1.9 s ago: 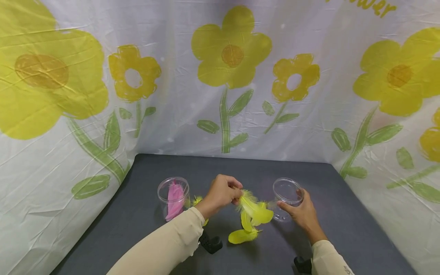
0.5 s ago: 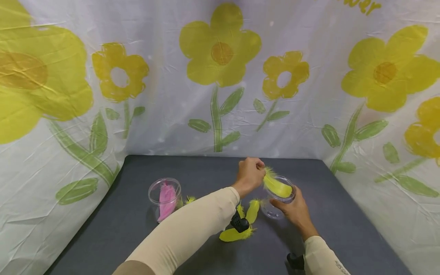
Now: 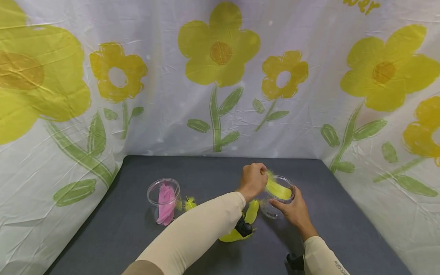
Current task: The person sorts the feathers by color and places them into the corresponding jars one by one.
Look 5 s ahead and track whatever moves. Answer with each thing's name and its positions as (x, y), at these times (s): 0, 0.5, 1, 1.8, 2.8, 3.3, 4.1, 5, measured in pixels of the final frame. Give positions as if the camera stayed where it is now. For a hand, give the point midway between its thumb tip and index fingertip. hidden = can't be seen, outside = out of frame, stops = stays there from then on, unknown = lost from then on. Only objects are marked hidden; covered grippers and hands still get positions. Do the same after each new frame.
yellow feather: (277, 189) (279, 190) (280, 192) (273, 201) (269, 205) stops
left hand: (262, 171) (266, 173) (269, 178) (270, 181) (259, 183) (241, 194) (228, 227) (225, 232)

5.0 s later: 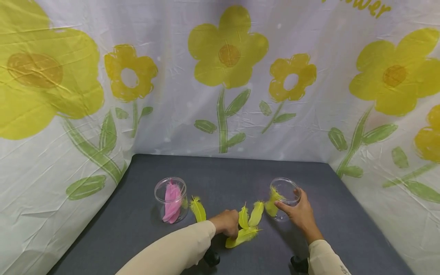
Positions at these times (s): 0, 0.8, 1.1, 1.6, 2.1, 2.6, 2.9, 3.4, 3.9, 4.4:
yellow feather: (242, 237) (256, 203) (263, 188) (273, 175) (281, 178) (283, 183) (282, 185) (280, 199) (282, 193) (282, 193)
left hand: (230, 232) (246, 211) (255, 196) (267, 182) (276, 182) (276, 186) (276, 189) (278, 190) (265, 184) (248, 183)

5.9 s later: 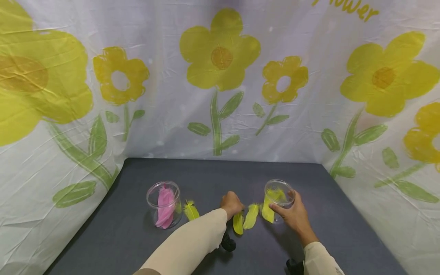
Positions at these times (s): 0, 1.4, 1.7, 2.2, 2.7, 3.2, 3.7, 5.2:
yellow feather: (238, 222) (239, 210) (243, 197) (257, 181) (271, 177) (278, 187) (280, 191) hidden
left hand: (239, 207) (232, 193) (234, 182) (245, 167) (257, 164) (264, 172) (269, 179) (265, 180)

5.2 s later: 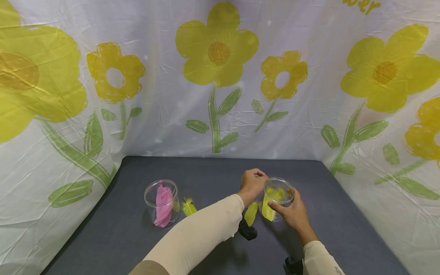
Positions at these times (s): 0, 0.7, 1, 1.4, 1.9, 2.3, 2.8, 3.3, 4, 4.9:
yellow feather: (250, 213) (250, 213) (250, 213) (250, 213) (248, 217) (245, 211) (240, 201) (244, 182) (250, 159) (274, 171)
left hand: (263, 178) (250, 178) (249, 190) (249, 202) (248, 207) (244, 202) (238, 193) (239, 175) (244, 153) (268, 167)

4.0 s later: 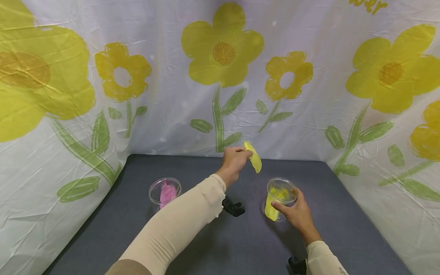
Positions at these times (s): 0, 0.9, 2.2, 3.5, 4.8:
yellow feather: (254, 158) (277, 171) (281, 189) hidden hidden
left hand: (248, 152) (272, 167) (277, 190) (257, 186) (200, 187)

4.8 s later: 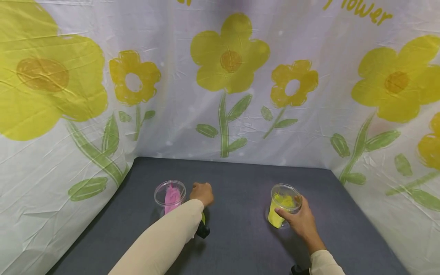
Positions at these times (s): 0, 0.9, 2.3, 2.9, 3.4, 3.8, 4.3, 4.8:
left hand: (205, 191) (201, 201) (198, 203) (198, 203) (196, 208) (199, 209) (206, 202) (205, 201)

